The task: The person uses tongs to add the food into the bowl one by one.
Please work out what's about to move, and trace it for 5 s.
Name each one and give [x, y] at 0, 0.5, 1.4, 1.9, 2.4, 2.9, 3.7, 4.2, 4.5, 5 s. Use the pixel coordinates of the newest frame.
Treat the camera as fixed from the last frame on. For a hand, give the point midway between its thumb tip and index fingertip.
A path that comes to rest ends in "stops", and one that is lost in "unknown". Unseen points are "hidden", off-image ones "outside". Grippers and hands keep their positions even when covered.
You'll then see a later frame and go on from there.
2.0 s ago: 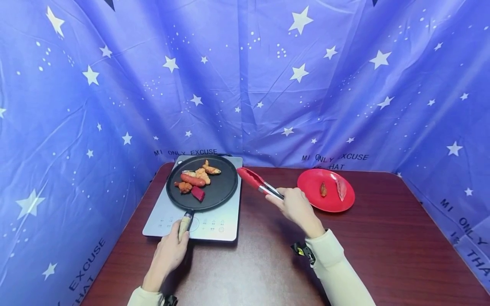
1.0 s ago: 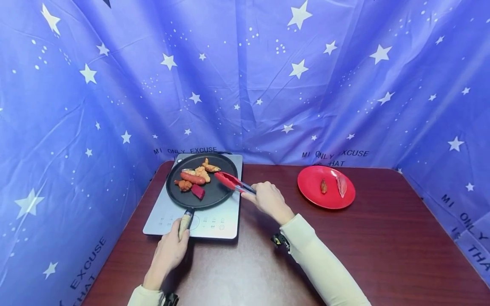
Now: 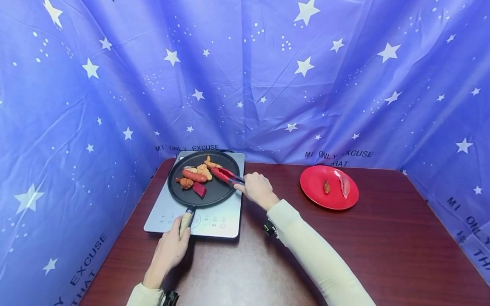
red and steel tongs: [228, 177] [226, 174] [224, 173] [225, 173] [229, 172] [252, 174] [292, 184] [319, 188] [328, 189] [340, 194]
right hand: [246, 188] [243, 184] [242, 182] [243, 183] [249, 185] [270, 188] [310, 201] [336, 207] [343, 208] [357, 212]

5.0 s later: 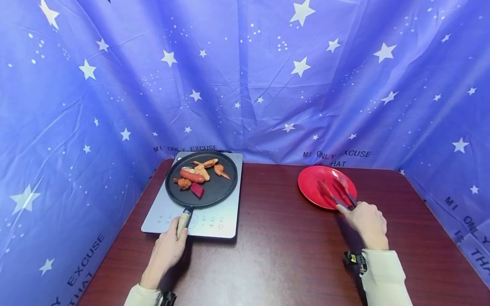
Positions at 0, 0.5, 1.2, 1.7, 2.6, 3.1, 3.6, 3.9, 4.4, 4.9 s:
red and steel tongs: [337, 194] [333, 195] [335, 196] [332, 193] [325, 187] [315, 187] [309, 187] [305, 187] [293, 186] [276, 185]
small brown chicken wingette: [324, 186] [324, 186] [324, 188] [320, 182] [310, 172] [298, 171] [292, 171] [287, 170] [274, 169] [256, 171]
right hand: [354, 212] [352, 212] [353, 214] [350, 213] [341, 204] [332, 200] [326, 201] [321, 203] [310, 205] [294, 205]

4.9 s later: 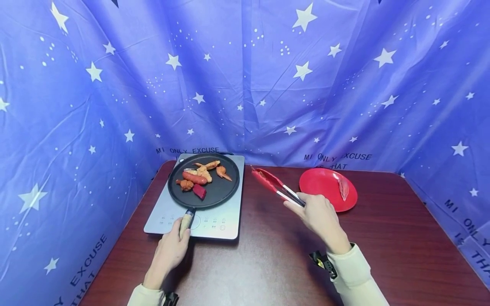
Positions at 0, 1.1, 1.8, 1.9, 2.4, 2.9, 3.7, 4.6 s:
red and steel tongs: [278, 186] [248, 190] [235, 192] [234, 191] [227, 192] [224, 192] [221, 189] [220, 182]
small brown chicken wingette: [259, 172] [229, 179] [218, 185] [217, 184] [212, 186] [210, 186] [209, 182] [209, 177]
right hand: [296, 206] [268, 207] [254, 207] [253, 207] [247, 204] [243, 202] [240, 199] [238, 193]

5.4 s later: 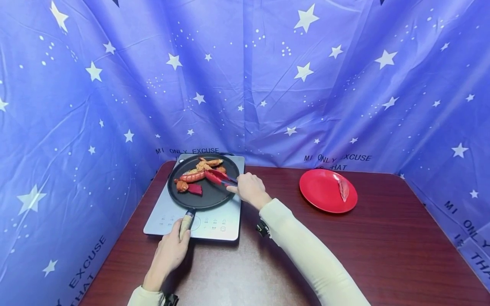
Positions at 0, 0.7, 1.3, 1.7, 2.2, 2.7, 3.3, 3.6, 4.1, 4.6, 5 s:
red and steel tongs: [221, 178] [222, 178] [230, 173] [251, 171] [286, 174] [314, 181] [333, 184] [338, 186] [347, 191] [347, 194] [345, 196]
right hand: [239, 189] [240, 189] [250, 188] [270, 187] [303, 192] [331, 199] [346, 202] [353, 201] [362, 210] [364, 213] [362, 215]

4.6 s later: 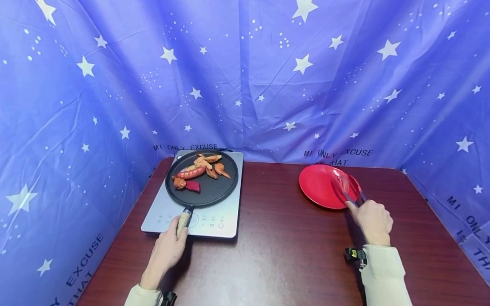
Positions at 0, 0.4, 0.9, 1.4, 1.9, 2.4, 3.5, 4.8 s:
red and steel tongs: [348, 190] [345, 192] [345, 193] [339, 193] [337, 190] [335, 190] [332, 191] [322, 183]
pink raw meat slice: [343, 183] [340, 187] [340, 188] [329, 186] [325, 182] [322, 184] [319, 183] [306, 170]
right hand: [364, 210] [362, 212] [363, 212] [355, 208] [352, 206] [350, 208] [347, 209] [338, 202]

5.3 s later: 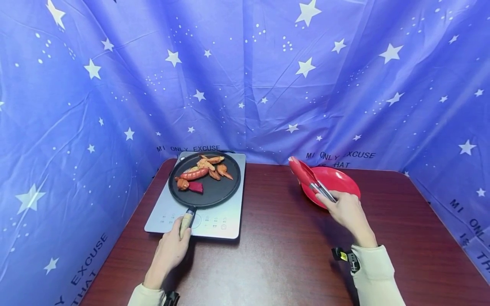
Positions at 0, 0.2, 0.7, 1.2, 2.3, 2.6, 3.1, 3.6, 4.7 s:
red and steel tongs: [313, 181] [308, 180] [293, 178] [276, 178] [243, 182] [234, 182] [226, 187] [221, 187] [217, 181]
pink raw meat slice: [296, 169] [291, 168] [275, 166] [256, 166] [223, 174] [216, 176] [210, 182] [207, 183] [203, 178]
right hand: [329, 200] [325, 200] [310, 199] [291, 195] [259, 198] [252, 197] [246, 200] [243, 198] [236, 194]

